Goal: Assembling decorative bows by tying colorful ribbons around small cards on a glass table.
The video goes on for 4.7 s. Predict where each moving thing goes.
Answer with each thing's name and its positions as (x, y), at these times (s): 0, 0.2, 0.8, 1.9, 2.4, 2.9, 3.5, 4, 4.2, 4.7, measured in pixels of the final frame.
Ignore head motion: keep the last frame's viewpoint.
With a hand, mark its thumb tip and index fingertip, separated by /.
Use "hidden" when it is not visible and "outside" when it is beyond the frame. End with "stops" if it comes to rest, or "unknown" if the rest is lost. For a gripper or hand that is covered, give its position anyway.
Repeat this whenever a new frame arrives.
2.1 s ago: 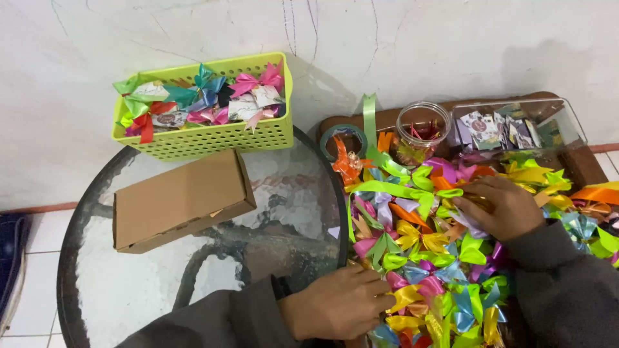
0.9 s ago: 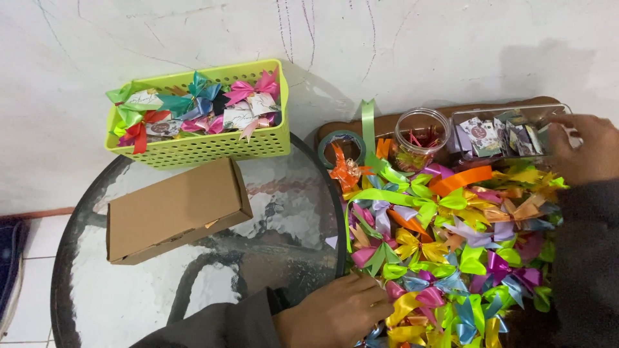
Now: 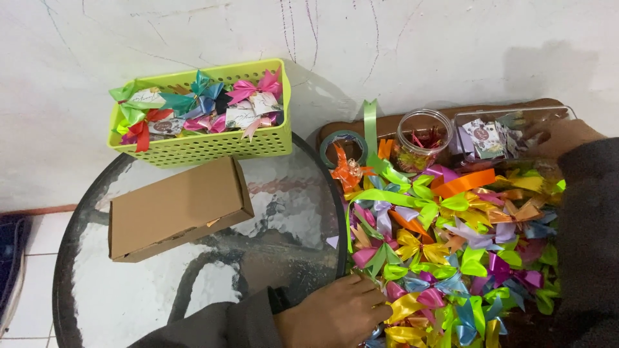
small white printed card: hidden hidden hidden (448, 160) (373, 239) (364, 257) (349, 245) stops
lavender ribbon bow: (385, 214) (385, 214) (385, 214) (385, 214) (385, 214) (385, 214) (385, 214) (408, 198) (419, 197) (444, 191)
orange ribbon strip: (412, 225) (412, 225) (412, 225) (412, 225) (412, 225) (412, 225) (406, 219) (403, 215) (412, 214) (429, 207)
left hand: (385, 346)/(381, 320) (384, 331)/(381, 320) (386, 344)/(384, 318) (390, 296)/(396, 297) (356, 245)/(362, 233) (376, 261)/(380, 254) (352, 241)/(360, 241) (351, 243)/(356, 234) (351, 239)/(357, 242) (350, 239)/(355, 240)
right hand: (525, 150)/(525, 139) (527, 145)/(529, 136) (537, 144)/(529, 119) (472, 163)/(471, 145) (390, 252)/(395, 242) (371, 276)/(373, 272) (400, 227)/(393, 206) (410, 220)/(407, 205) (429, 212)/(419, 200) (476, 194)/(456, 193)

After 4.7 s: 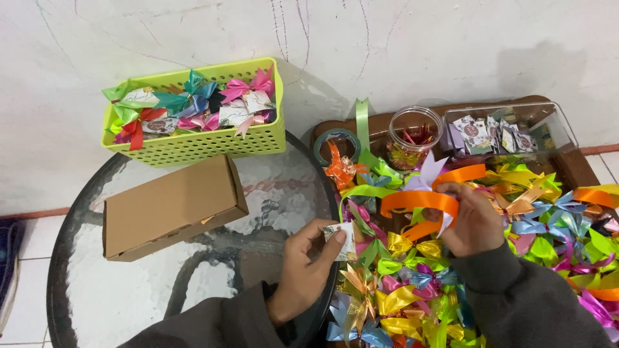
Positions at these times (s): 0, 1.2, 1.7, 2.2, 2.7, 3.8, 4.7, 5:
small white printed card: (340, 241) (337, 241) (327, 235) (324, 240) (322, 240) (314, 217) (366, 187) (350, 174)
lavender ribbon bow: (431, 186) (387, 208) (347, 227) (347, 231) (344, 225) (345, 212) hidden hidden
orange ribbon strip: (419, 203) (398, 242) stops
left hand: (341, 234)/(346, 236) (347, 236)/(338, 243) (340, 233)/(347, 231) (350, 235)/(351, 237) (341, 230)/(343, 243) (310, 217)/(324, 199) (413, 196)/(408, 188) (398, 178)/(396, 166)
right hand: (464, 189)/(444, 189) (396, 234)/(388, 219) (364, 242)/(352, 232) (362, 239)/(357, 228) (361, 236)/(353, 223) (375, 219)/(364, 208) (423, 208)/(428, 184) (449, 211)/(491, 144)

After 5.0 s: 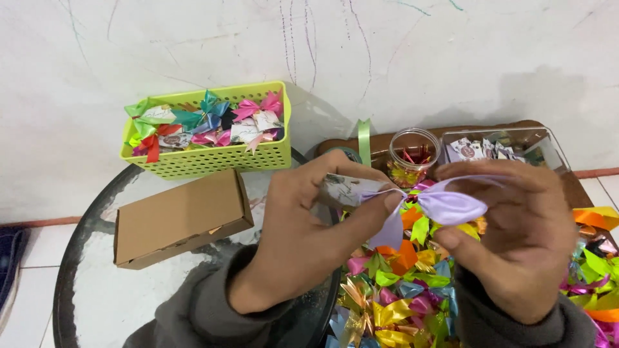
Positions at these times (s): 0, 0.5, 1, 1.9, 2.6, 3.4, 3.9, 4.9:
small white printed card: (350, 190) (374, 208) (342, 184) (334, 195) (322, 209) (325, 194) (337, 184) (368, 234)
lavender ribbon bow: hidden hidden (434, 202) hidden (397, 213) stops
neon green ribbon bow: hidden hidden hidden hidden hidden (419, 179) (426, 196) (415, 243)
long neon green ribbon strip: (365, 207) (365, 207) (365, 207) hidden (370, 168) (363, 172) stops
left hand: (392, 195)/(391, 184) (415, 219)/(415, 204) (372, 183)/(388, 176) (362, 195)/(387, 189) (350, 208)/(386, 203) (350, 197)/(382, 178) (361, 191)/(385, 172) (398, 244)/(390, 243)
right hand: (441, 227)/(478, 167) (445, 209)/(482, 164) (430, 188)/(424, 164) (386, 193)/(388, 196) (421, 209)/(419, 195) (429, 177)/(426, 174) (440, 184)/(432, 178) (422, 244)/(427, 217)

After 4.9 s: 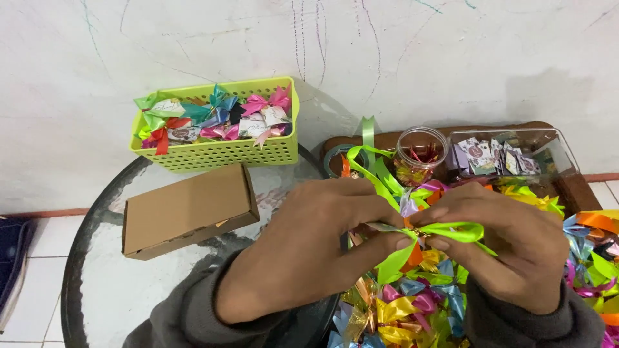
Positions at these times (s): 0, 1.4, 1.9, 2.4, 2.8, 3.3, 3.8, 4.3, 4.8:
small white printed card: (377, 228) (370, 213) (372, 220) (381, 231) (372, 219) (356, 203) (355, 202) (322, 190) (382, 242)
neon green ribbon bow: (426, 237) (416, 195) (417, 191) (417, 200) (421, 193) (400, 190) (413, 197) (412, 193) (437, 176)
left hand: (407, 238)/(399, 237) (408, 221)/(396, 220) (406, 230)/(391, 222) (409, 232)/(382, 227) (415, 230)/(405, 197) (414, 222)/(406, 193) (409, 214)/(417, 193) (399, 202)/(385, 167) (385, 235)/(418, 214)
right hand: (430, 240)/(436, 213) (417, 224)/(423, 208) (422, 225)/(426, 204) (419, 229)/(428, 209) (430, 214)/(425, 205) (420, 243)/(415, 201) (428, 219)/(433, 196) (442, 203)/(446, 196) (450, 201)/(471, 188)

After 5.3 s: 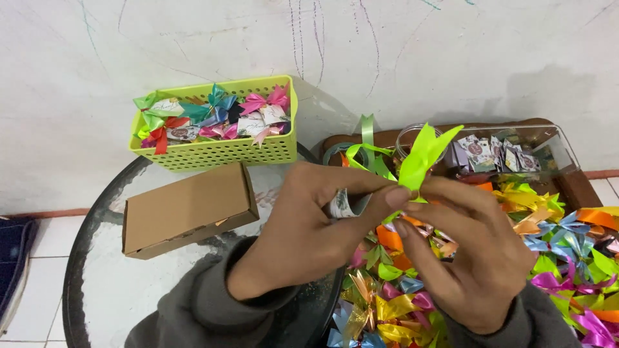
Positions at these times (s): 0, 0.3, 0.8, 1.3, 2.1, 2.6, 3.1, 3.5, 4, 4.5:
small white printed card: (346, 205) (360, 218) (353, 209) (358, 210) (369, 223) (375, 237) (399, 261) (398, 268) (366, 247) (356, 225)
neon green ribbon bow: (416, 172) (426, 179) (428, 176) (417, 199) (445, 201) (432, 218) (438, 206) (434, 215) (427, 216) (424, 214)
left hand: (403, 195)/(412, 206) (417, 228)/(418, 208) (407, 205)/(408, 186) (408, 204)/(396, 210) (378, 226)/(405, 205) (366, 242)/(415, 205) (416, 224)/(416, 198) (377, 237)/(409, 205) (410, 225)/(407, 207) (417, 226)/(407, 191)
right hand: (404, 227)/(412, 206) (416, 224)/(439, 193) (409, 214)/(415, 205) (439, 197)/(456, 184) (430, 232)/(446, 178) (443, 225)/(447, 202) (434, 214)/(445, 204) (433, 217)/(433, 201) (434, 222)/(436, 205) (436, 224)/(431, 213)

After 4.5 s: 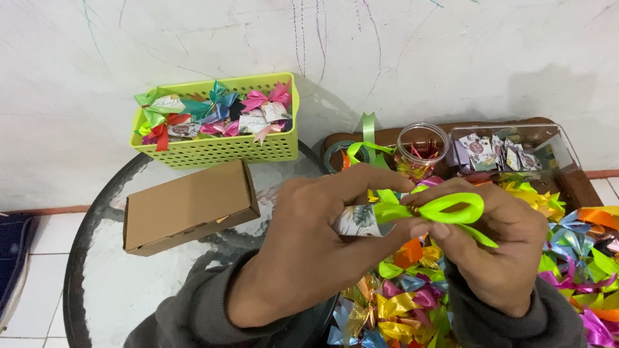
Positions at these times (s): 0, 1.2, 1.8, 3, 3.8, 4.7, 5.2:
small white printed card: (358, 222) (328, 184) (367, 214) (370, 224) (400, 219) (400, 212) hidden
neon green ribbon bow: (429, 210) (421, 187) (415, 185) (415, 185) (415, 185) hidden hidden
peach gold-striped ribbon bow: (366, 298) (366, 298) hidden (439, 225) (451, 206) (430, 193) (422, 199)
left hand: (419, 224)/(409, 189) (365, 188)/(353, 176) (380, 222)/(390, 208) (403, 231)/(420, 210) (415, 222)/(428, 207) (416, 219)/(417, 212) (414, 224)/(418, 219)
right hand: (438, 222)/(432, 211) (413, 215)/(420, 199) (368, 312)/(357, 299) (455, 228)/(450, 215) (457, 216)/(479, 190) (434, 226)/(453, 193) (431, 225)/(442, 207)

